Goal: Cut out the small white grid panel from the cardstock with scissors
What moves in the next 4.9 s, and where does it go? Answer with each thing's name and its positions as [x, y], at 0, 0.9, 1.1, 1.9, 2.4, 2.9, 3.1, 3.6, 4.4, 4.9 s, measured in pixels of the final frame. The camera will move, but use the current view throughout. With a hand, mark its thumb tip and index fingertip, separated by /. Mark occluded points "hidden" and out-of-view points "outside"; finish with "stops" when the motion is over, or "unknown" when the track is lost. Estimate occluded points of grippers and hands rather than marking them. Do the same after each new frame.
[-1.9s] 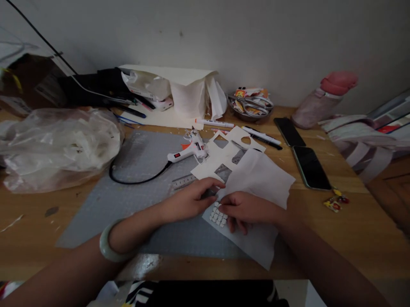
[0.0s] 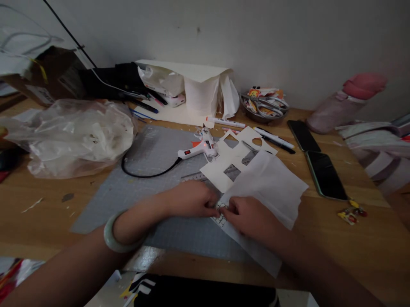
thin white sheet with small grid panel: [261, 203] [263, 203] [263, 204] [262, 205] [263, 204] [257, 206] [254, 202] [255, 209] [259, 206] [259, 205]
left hand: [218, 214]/[204, 215] [215, 213]/[207, 215] [216, 212]/[217, 212] [210, 196]/[227, 198] [225, 204]/[226, 201] [220, 204]/[222, 187] [220, 197]/[213, 183] [221, 207]/[216, 196] [219, 210]/[213, 199] [220, 206]/[215, 198]
right hand: [222, 210]/[234, 220] [226, 207]/[240, 220] [225, 206]/[237, 220] [226, 207]/[239, 221] [225, 206]/[238, 221] [239, 184]/[253, 199] [255, 167]/[266, 184] [260, 163]/[269, 178] [221, 208]/[223, 210] [221, 206]/[229, 212]

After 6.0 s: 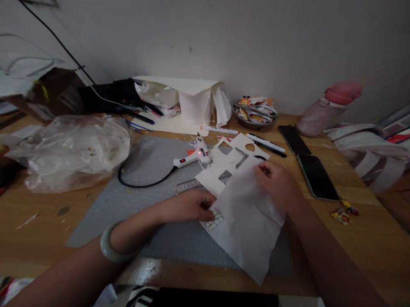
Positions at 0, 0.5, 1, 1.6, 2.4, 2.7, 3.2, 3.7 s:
thin white sheet with small grid panel: [247, 215] [248, 209] [249, 213] [240, 187] [243, 189] [244, 190] [241, 188] [240, 192]
large scissors with grey-white handles: [254, 113] [254, 113] [254, 113] [254, 113] [254, 113] [259, 110] [287, 78] [263, 153]
left hand: [213, 221]/[212, 220] [216, 213]/[214, 204] [218, 215]/[218, 206] [221, 205]/[225, 197] unknown
right hand: [255, 169]/[253, 174] [266, 171]/[269, 173] unknown

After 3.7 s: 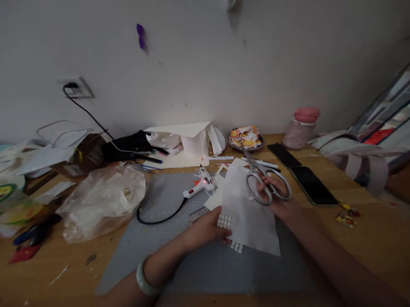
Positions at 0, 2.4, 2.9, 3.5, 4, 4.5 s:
large scissors with grey-white handles: [258, 172] [252, 188] [250, 188] stops
left hand: [233, 235]/[233, 219] [182, 160]/[180, 159] unknown
right hand: [265, 182]/[268, 174] [251, 192]/[248, 186] [250, 192]/[249, 192] [250, 191]/[251, 189] stops

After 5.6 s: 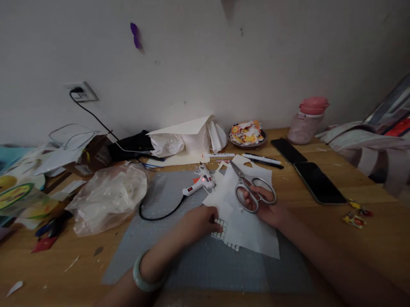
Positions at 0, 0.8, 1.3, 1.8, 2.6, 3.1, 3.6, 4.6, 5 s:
left hand: [219, 228]/[215, 227] [220, 227]/[215, 227] [218, 229]/[212, 224] [219, 229]/[212, 218] [220, 228]/[215, 232] [224, 223]/[221, 214] [223, 223]/[222, 221] [223, 223]/[219, 214] [221, 224]/[227, 229]

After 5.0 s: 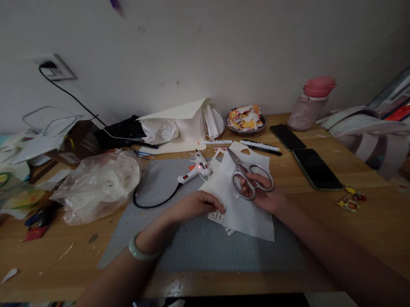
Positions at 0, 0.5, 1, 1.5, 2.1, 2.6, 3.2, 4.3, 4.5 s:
thin white sheet with small grid panel: [241, 203] [240, 203] [239, 204] [236, 196] [189, 160] [189, 159] stops
large scissors with grey-white handles: [243, 171] [243, 173] [246, 174] [257, 160] [225, 188] [218, 194] [217, 192] stops
left hand: [217, 210]/[224, 215] [223, 217]/[226, 214] [220, 220]/[229, 217] [219, 210]/[228, 198] [183, 163]/[175, 152] [186, 165]/[178, 152] [189, 167]/[182, 154] stops
right hand: [246, 175]/[244, 174] [244, 177]/[244, 176] [248, 169]/[248, 183] [267, 167]/[242, 177] [247, 205]/[226, 209] [238, 214]/[220, 215] [239, 217]/[222, 216] stops

